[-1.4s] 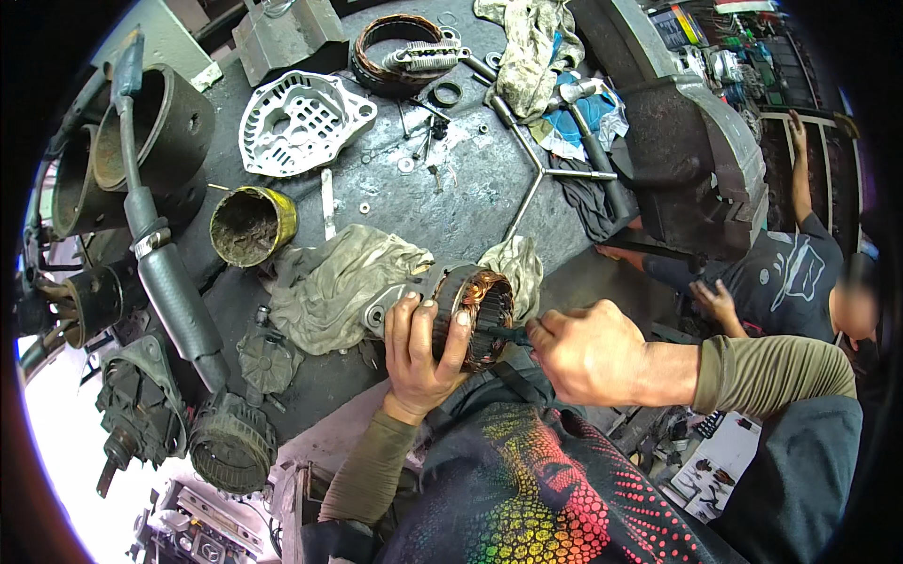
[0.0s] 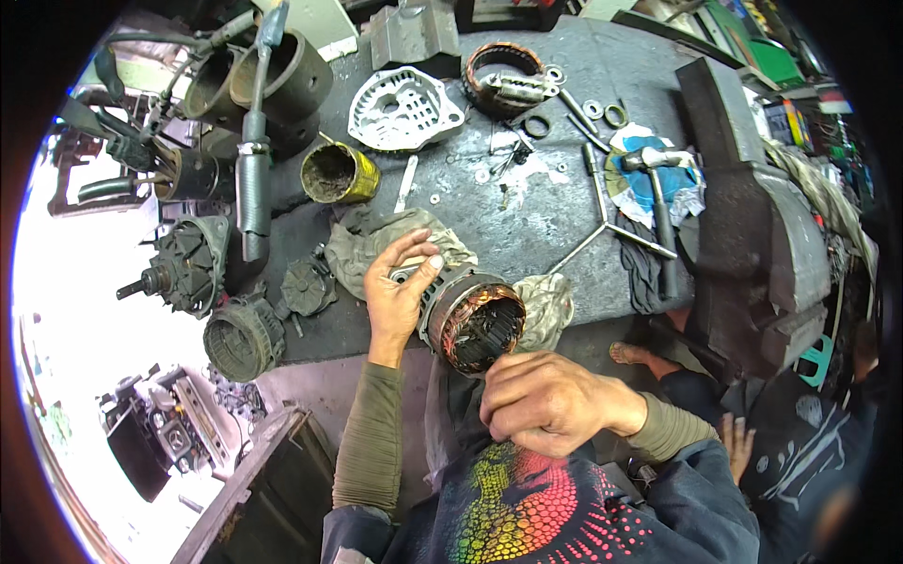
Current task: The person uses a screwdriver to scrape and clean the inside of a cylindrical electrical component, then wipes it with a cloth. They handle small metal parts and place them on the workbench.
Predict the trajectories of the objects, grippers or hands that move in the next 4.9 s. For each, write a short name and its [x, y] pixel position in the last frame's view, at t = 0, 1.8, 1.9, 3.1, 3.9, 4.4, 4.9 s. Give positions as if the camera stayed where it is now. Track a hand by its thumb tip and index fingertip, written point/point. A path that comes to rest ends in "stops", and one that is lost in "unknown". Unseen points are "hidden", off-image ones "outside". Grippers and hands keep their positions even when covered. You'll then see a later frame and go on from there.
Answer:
left hand: [435, 260]/[424, 232] [446, 259]/[443, 249] [446, 258]/[443, 250] [452, 257]/[443, 257] [452, 258]/[439, 260] [457, 258]/[445, 257] [459, 256]/[442, 259]
right hand: [511, 439]/[510, 430] [553, 485]/[548, 464] [545, 485]/[545, 463] [522, 484]/[524, 460] [536, 488]/[537, 466] [496, 471]/[518, 454] [519, 487]/[528, 468]

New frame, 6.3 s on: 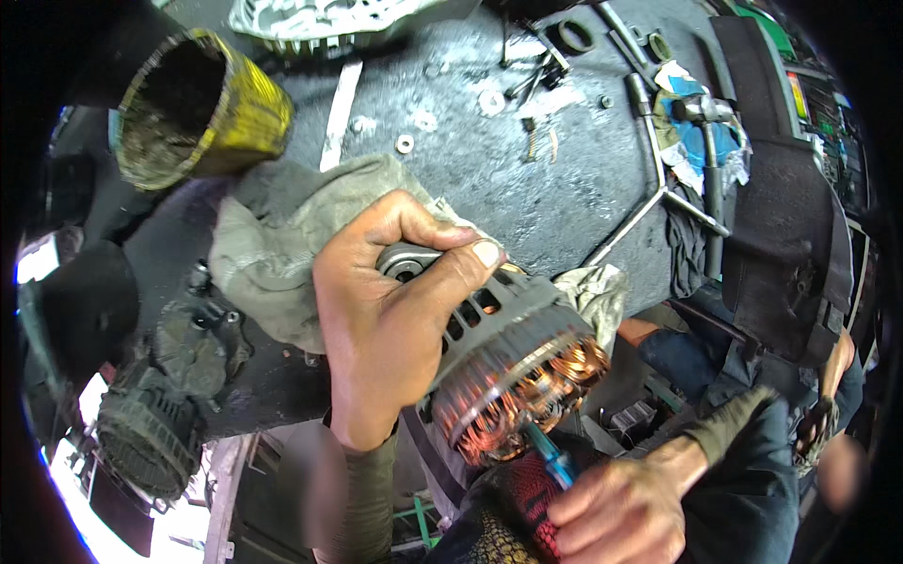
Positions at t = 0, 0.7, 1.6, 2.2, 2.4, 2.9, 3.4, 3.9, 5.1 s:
alternator housing with copper stator windings: [511, 364] [511, 362] [509, 361] [500, 369] [495, 355] [492, 325] [507, 339] [502, 339] [485, 375]
blue-handled screwdriver: [556, 462] [554, 467] [552, 460] [717, 549] [756, 534] [629, 412] [622, 391] [597, 390] hidden
left hand: [481, 250]/[455, 257] [487, 248]/[458, 257] [487, 247]/[460, 256] [438, 275]/[413, 283] [446, 279]/[426, 283] [428, 237]/[403, 242] [544, 390]/[421, 297] [538, 402]/[419, 277] [440, 311]/[367, 283]
right hand: outside/[620, 562] outside/[614, 558] outside/[614, 558] outside [778, 529]/[763, 535] [672, 384]/[635, 398] [689, 352]/[647, 369] [637, 321]/[601, 357] [380, 503]/[406, 420]

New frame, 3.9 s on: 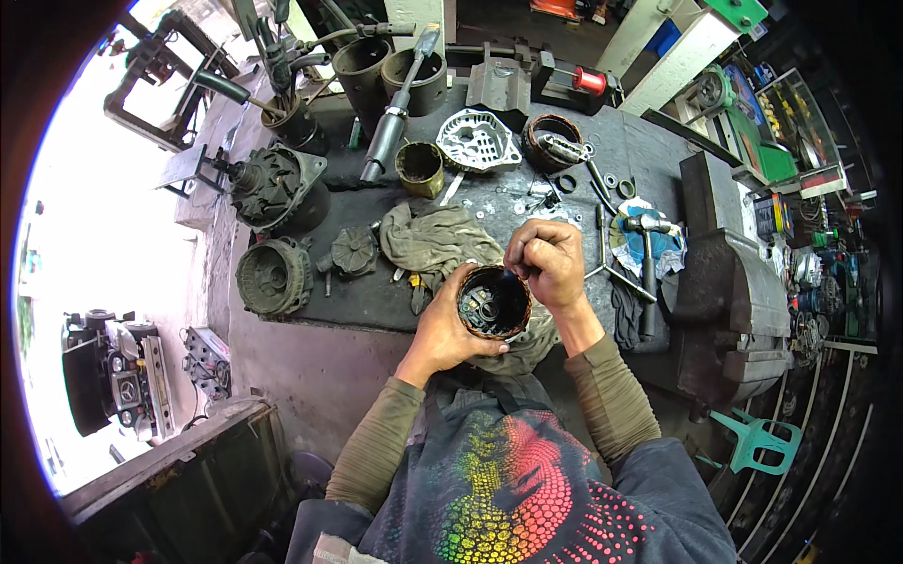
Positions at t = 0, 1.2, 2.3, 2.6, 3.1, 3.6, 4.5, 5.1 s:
alternator housing with copper stator windings: [494, 303] [481, 334] [496, 307] [497, 308] [498, 310] [505, 310] [511, 319] [469, 279]
blue-handled screwdriver: [511, 276] hidden [468, 246] [469, 247] [474, 248] [486, 248] hidden hidden
dark gray cloth: [626, 307] [626, 307] [631, 292] [685, 259] [678, 244] [698, 286] [504, 274] [530, 237]
left hand: [503, 349]/[468, 264] [471, 285]/[447, 258] [489, 264]/[484, 248] [486, 266]/[484, 252] [489, 268]/[485, 252] [496, 268]/[494, 255] [497, 291]/[499, 270] [510, 324]/[495, 284]
right hand: [522, 251]/[511, 260] [432, 274]/[455, 248] [639, 303]/[634, 309] [754, 260]/[744, 250] [745, 198]/[743, 204] [794, 256]/[790, 258] [485, 269]/[470, 253] [504, 323]/[514, 312]

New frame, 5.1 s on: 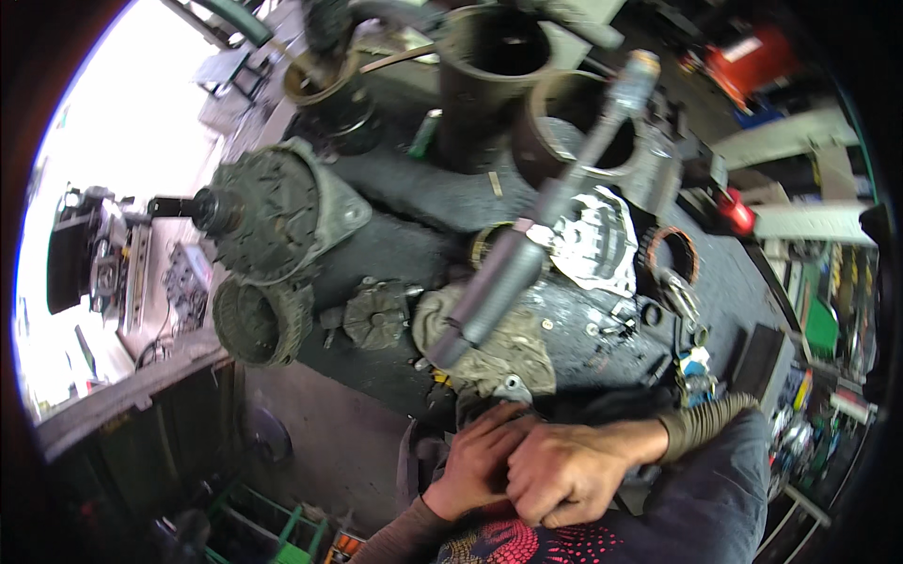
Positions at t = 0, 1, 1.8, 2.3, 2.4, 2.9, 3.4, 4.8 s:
alternator housing with copper stator windings: [505, 399] [508, 401] [515, 401] [509, 403] [509, 406] [508, 404] [522, 403] [515, 453]
dark gray cloth: [600, 412] [545, 443] hidden hidden hidden hidden hidden [466, 563]
left hand: [530, 471]/[532, 422] [540, 474]/[538, 424] [557, 460]/[550, 423] [554, 455]/[550, 420] [556, 455]/[551, 422] [556, 452]/[547, 416] [559, 455]/[554, 425] [519, 463]/[494, 413]
right hand: [534, 522]/[548, 512] [505, 503]/[496, 505] [523, 504]/[526, 504] [551, 513]/[564, 499] [547, 517]/[559, 505] [526, 504]/[527, 504] [547, 512]/[572, 492] [536, 497]/[552, 505]

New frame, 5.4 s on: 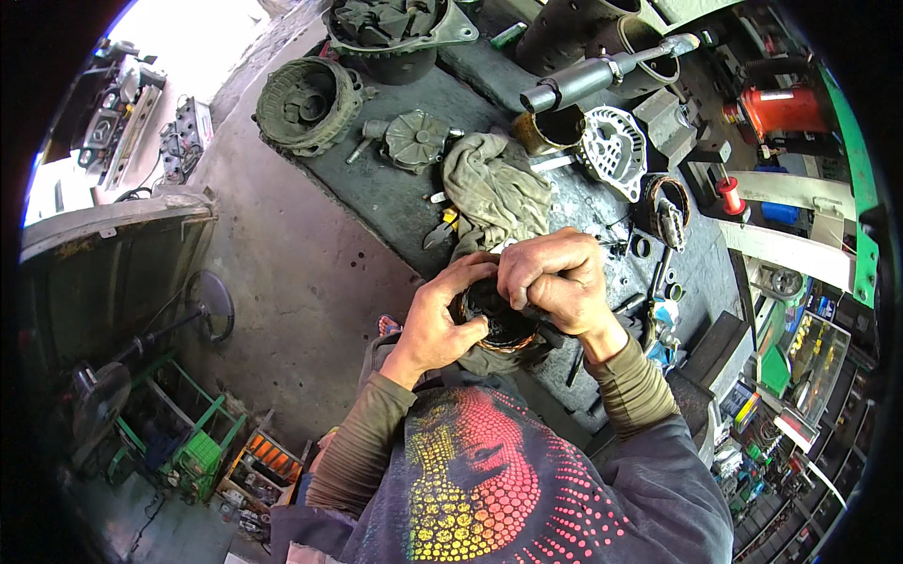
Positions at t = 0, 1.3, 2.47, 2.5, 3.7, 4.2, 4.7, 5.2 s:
alternator housing with copper stator windings: [494, 313] hidden hidden hidden hidden [527, 291] [537, 297] [522, 297]
blue-handled screwdriver: hidden [485, 281] [480, 297] [481, 298] [574, 240] [576, 246] [560, 240] [547, 236]
left hand: [482, 319]/[493, 271] [483, 289]/[472, 247] [481, 269]/[479, 250] [481, 266]/[480, 247] [546, 260]/[548, 242] [533, 275]/[536, 247] [522, 270]/[530, 251] [527, 262]/[517, 253]
right hand: [516, 297]/[520, 306] [492, 302]/[464, 245] [471, 284]/[455, 250] [475, 285]/[456, 250] [564, 246]/[579, 219] [554, 214]/[551, 203] [564, 232]/[538, 234] [606, 257]/[605, 223]

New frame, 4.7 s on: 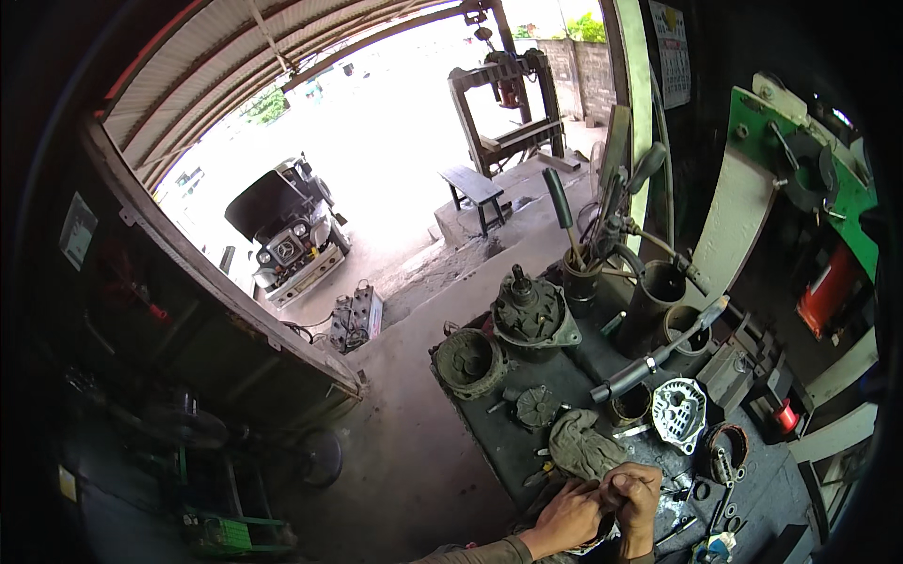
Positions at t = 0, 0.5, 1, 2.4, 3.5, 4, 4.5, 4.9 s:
alternator housing with copper stator windings: [601, 533] [588, 531] [590, 530] hidden [590, 532] [584, 530] [573, 523] [551, 517]
blue-handled screwdriver: [625, 487] [619, 485] [629, 480] hidden [612, 519] [616, 480] [638, 515] [577, 545]
dark gray cloth: hidden [603, 561] outside [658, 486] [640, 497] outside stops
left hand: [594, 511]/[604, 497] [598, 505]/[593, 498] [616, 502]/[608, 492] [599, 536]/[605, 515] [598, 524]/[608, 495] [600, 506]/[598, 489] [547, 506]/[575, 479] [544, 494]/[575, 481]
right hand: [621, 479]/[605, 481] [653, 497]/[661, 472] outside [630, 504]/[615, 518] [654, 499]/[654, 491] [622, 491]/[632, 456] [619, 518]/[632, 490] [568, 547]/[589, 533]

